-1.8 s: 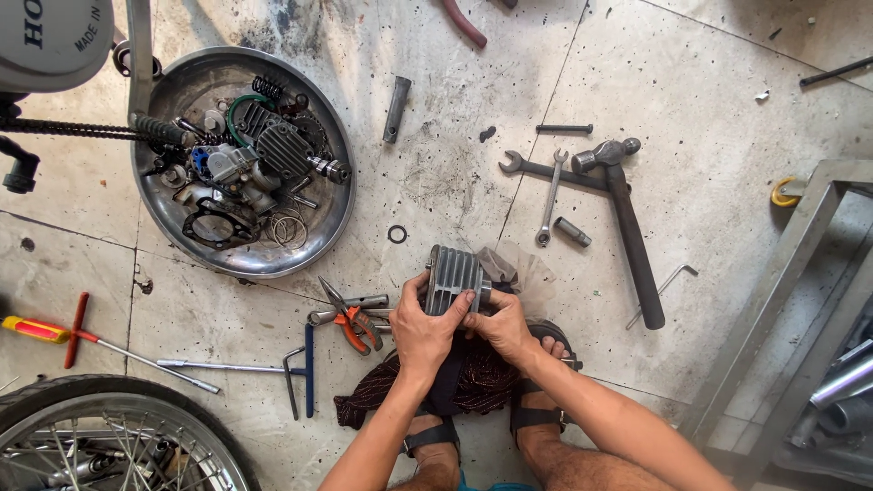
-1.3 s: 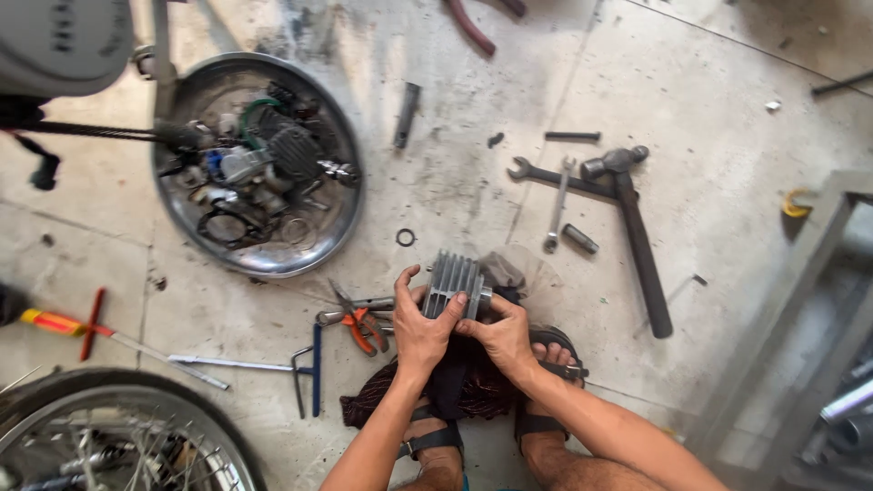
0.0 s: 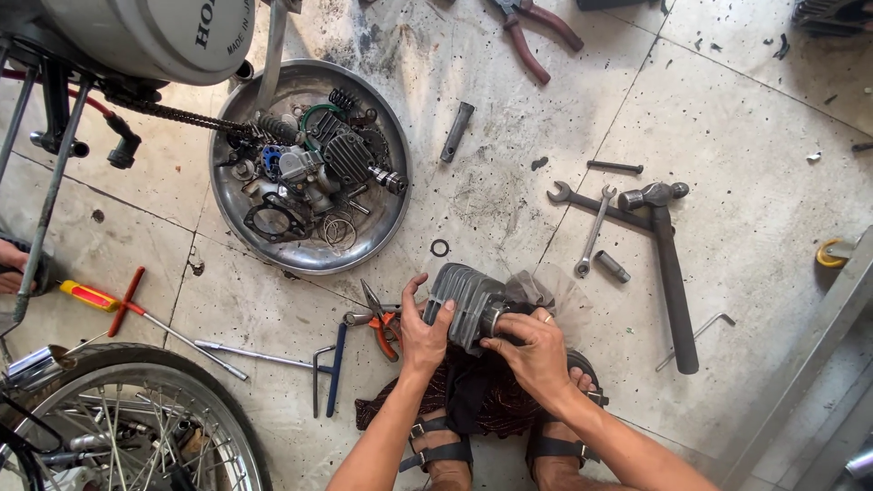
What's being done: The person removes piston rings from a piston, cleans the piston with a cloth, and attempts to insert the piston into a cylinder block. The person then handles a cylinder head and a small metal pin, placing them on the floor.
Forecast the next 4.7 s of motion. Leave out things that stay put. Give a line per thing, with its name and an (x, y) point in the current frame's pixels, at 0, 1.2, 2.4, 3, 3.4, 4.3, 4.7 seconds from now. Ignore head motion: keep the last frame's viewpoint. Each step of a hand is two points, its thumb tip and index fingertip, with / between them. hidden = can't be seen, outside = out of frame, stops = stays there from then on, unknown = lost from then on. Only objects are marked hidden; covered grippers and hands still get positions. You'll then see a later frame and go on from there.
finned metal cylinder block: (468, 306) (447, 292) (476, 225) stops
dark striped cloth: (477, 400) (477, 400) (492, 385) (506, 356) (535, 374) (528, 376) (572, 389)
left hand: (453, 301)/(425, 274) (488, 376)/(445, 291) (508, 425)/(492, 353) (563, 418)/(569, 399) (544, 344)/(514, 272) (433, 351)/(412, 298) (388, 342)/(409, 298)
right hand: (481, 341)/(489, 332) (520, 353)/(517, 336) (574, 366)/(558, 362) (591, 349)/(565, 362) (631, 386)/(616, 341) (544, 423)/(548, 353) (634, 411)/(625, 391)

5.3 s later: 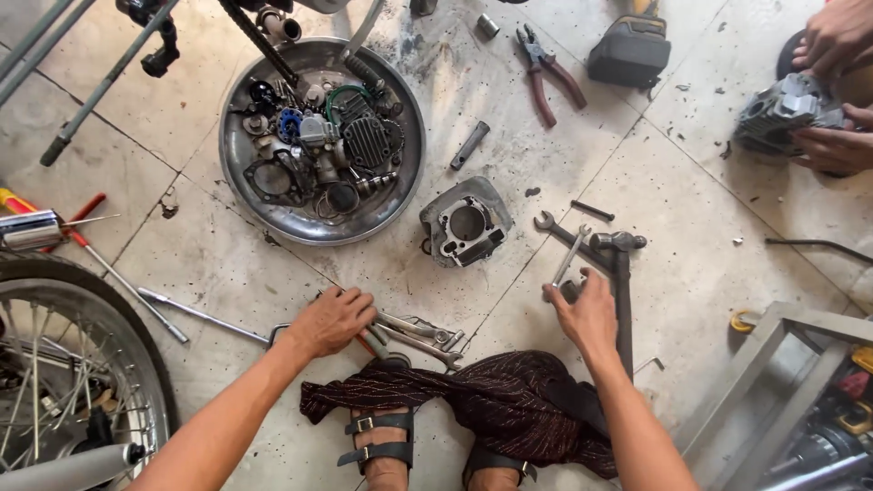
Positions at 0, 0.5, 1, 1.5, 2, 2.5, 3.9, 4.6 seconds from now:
ball-peen hammer: (623, 303) (623, 303) (623, 303) (623, 303) (623, 303) (614, 319) (622, 394) (616, 382)
small silver wrench: (567, 259) (568, 251) (563, 243) (589, 262) (635, 278) (627, 283) hidden hidden
dark open-end wrench: (576, 241) (576, 241) (576, 241) (590, 280) hidden hidden hidden hidden
small black O-ring: (427, 247) (420, 250) (414, 253) (402, 251) hidden hidden hidden hidden
long tubular socket: (469, 145) (469, 145) (469, 145) (469, 145) (469, 145) (469, 145) hidden (515, 139)
orange pliers and wrenches bunch: (396, 336) (407, 317) (377, 330) stops
left hand: (362, 329)/(365, 309) (373, 328)/(395, 283) (398, 262)/(403, 261) (388, 263)/(390, 260) (475, 282)/(444, 202) (422, 294)/(421, 222) unknown
right hand: (545, 288)/(581, 273) (560, 276)/(561, 269) (559, 272)/(562, 257) (565, 282)/(570, 283) (581, 299)/(604, 307) (590, 322)/(599, 329) (590, 395)/(595, 391) (608, 380)/(618, 388)

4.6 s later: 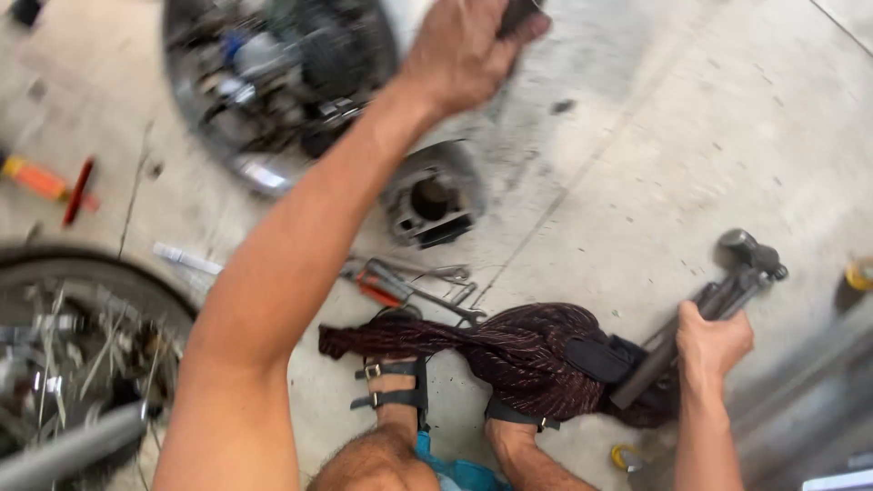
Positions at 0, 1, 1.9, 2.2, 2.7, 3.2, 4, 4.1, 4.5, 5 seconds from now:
dark striped cloth: (539, 357) (539, 357) (498, 329) (518, 346) (550, 326) stops
ball-peen hammer: (703, 311) (317, 387) (240, 404) stops
long tubular socket: (518, 16) (280, 385) hidden hidden hidden hidden hidden hidden hidden hidden
orange pliers and wrenches bunch: (409, 286) (409, 286) (409, 286) (409, 286) (378, 256) (374, 263) (341, 252) (338, 251) (381, 282) (368, 297)
blue T-handle wrench: (261, 282) (261, 282) (261, 282) (261, 282) (261, 282) (261, 282) (269, 287) (270, 288) (275, 290) (272, 314)
red T-handle wrench: (171, 257) (171, 257) (171, 257) (171, 257) (171, 257) (171, 257) (189, 256) (191, 255) (200, 255) (201, 263)
left hand: (540, 34)/(530, 13) (288, 370)/(281, 371) (395, 338)/(390, 337) (434, 396)/(434, 371) (252, 267)/(224, 274) (218, 306)/(190, 297) unknown
right hand: (695, 303)/(709, 310) (298, 389)/(310, 367) (428, 268)/(422, 229) (443, 278)/(426, 239) (441, 274)/(438, 253) (435, 285)/(436, 267) unknown

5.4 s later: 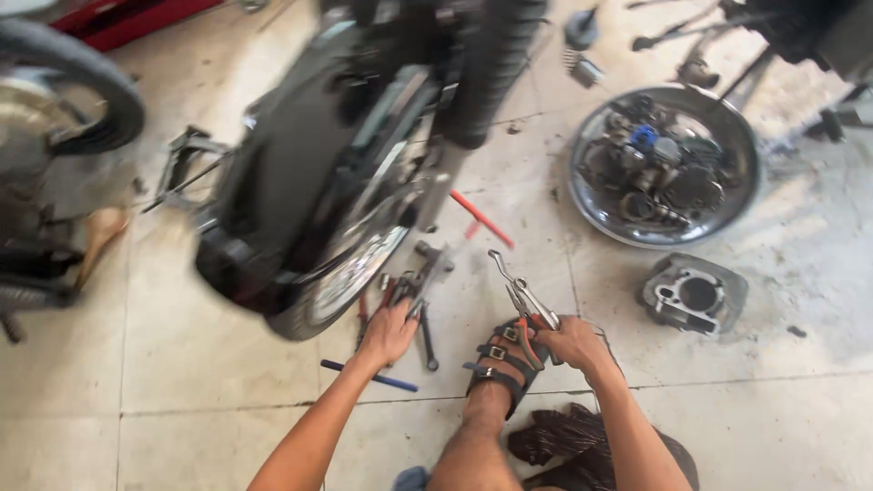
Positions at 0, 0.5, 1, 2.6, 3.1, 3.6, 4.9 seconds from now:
dark striped cloth: (580, 443) (580, 443) (580, 443) (580, 443) (648, 456) (667, 481) (726, 413)
orange pliers and wrenches bunch: (527, 311) (442, 349) (369, 393) hidden hidden hidden hidden
blue T-handle wrench: (386, 338) (317, 435) (333, 369) hidden hidden hidden hidden
red T-handle wrench: (453, 252) (325, 357) (320, 318) hidden hidden hidden hidden
left hand: (414, 323)/(411, 318) (324, 409)/(323, 413) (335, 365)/(326, 367) unknown
right hand: (534, 340)/(549, 347) (460, 367)/(469, 369) (366, 409)/(386, 400) (721, 446)/(714, 443) outside/(711, 464) outside/(719, 478) (726, 481)/(725, 457)

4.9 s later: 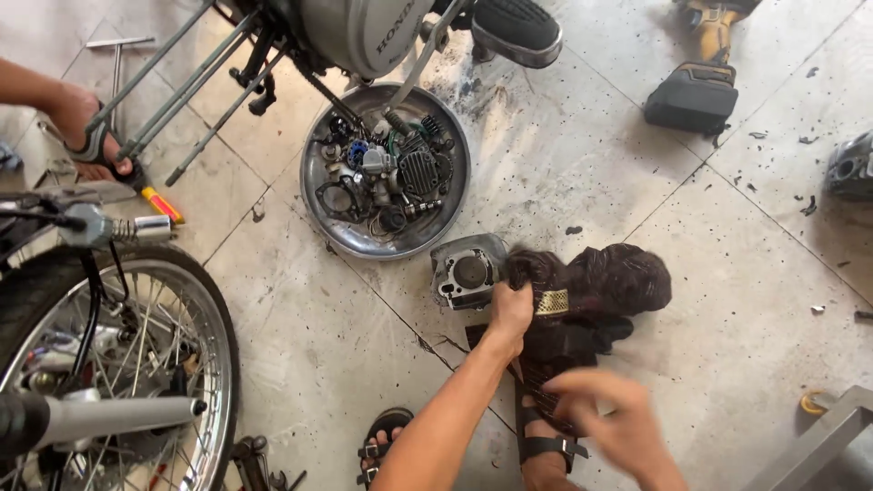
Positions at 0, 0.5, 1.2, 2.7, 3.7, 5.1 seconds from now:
dark striped cloth: (580, 303) (652, 364) (663, 355) (669, 371) (674, 383) (674, 383)
left hand: (543, 287)/(551, 293) (663, 442)/(664, 399) (476, 323)/(485, 252) (513, 274)/(507, 273) (484, 245)/(480, 242) (516, 248)/(519, 236)
right hand: (578, 386)/(564, 366) (668, 346)/(667, 359) (648, 369)/(678, 328) (660, 371)/(662, 345) (860, 300)/outside (810, 259)/(816, 270)

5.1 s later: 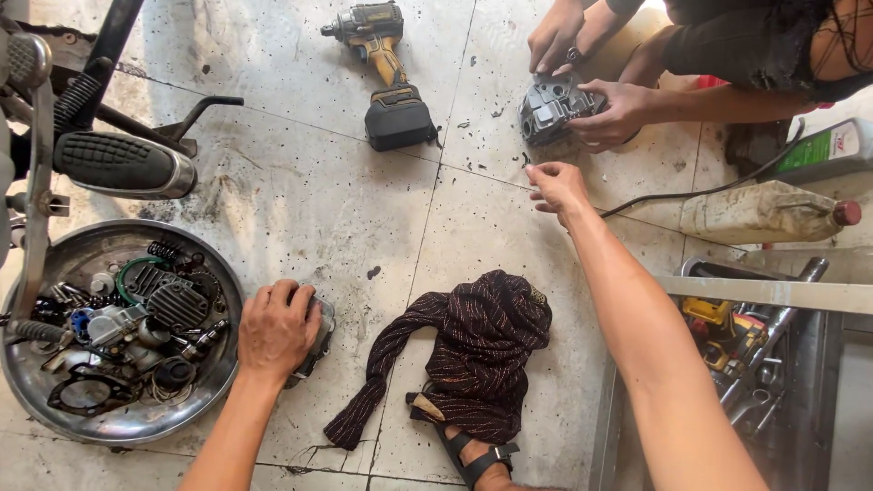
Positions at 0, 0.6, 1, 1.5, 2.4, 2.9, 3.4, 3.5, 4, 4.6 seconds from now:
dark striped cloth: (480, 348) (480, 348) (480, 348) (483, 368) (507, 354) stops
finned metal cylinder head: (559, 112) (538, 150) (462, 235) (393, 338) (417, 374) (422, 377) stops
left hand: (313, 302)/(308, 290) (322, 318)/(319, 299) (369, 362)/(364, 330) (431, 481)/(433, 470) (395, 401)/(371, 393) (400, 392)/(390, 388) stops
right hand: (529, 167)/(539, 169) (540, 150)/(555, 156) (470, 266)/(468, 215) (466, 365)/(462, 327) (435, 372)/(436, 335) (431, 416)/(414, 392) (424, 427)/(419, 410) (423, 426)/(419, 410) (421, 433)/(420, 422) (420, 437)/(421, 422)

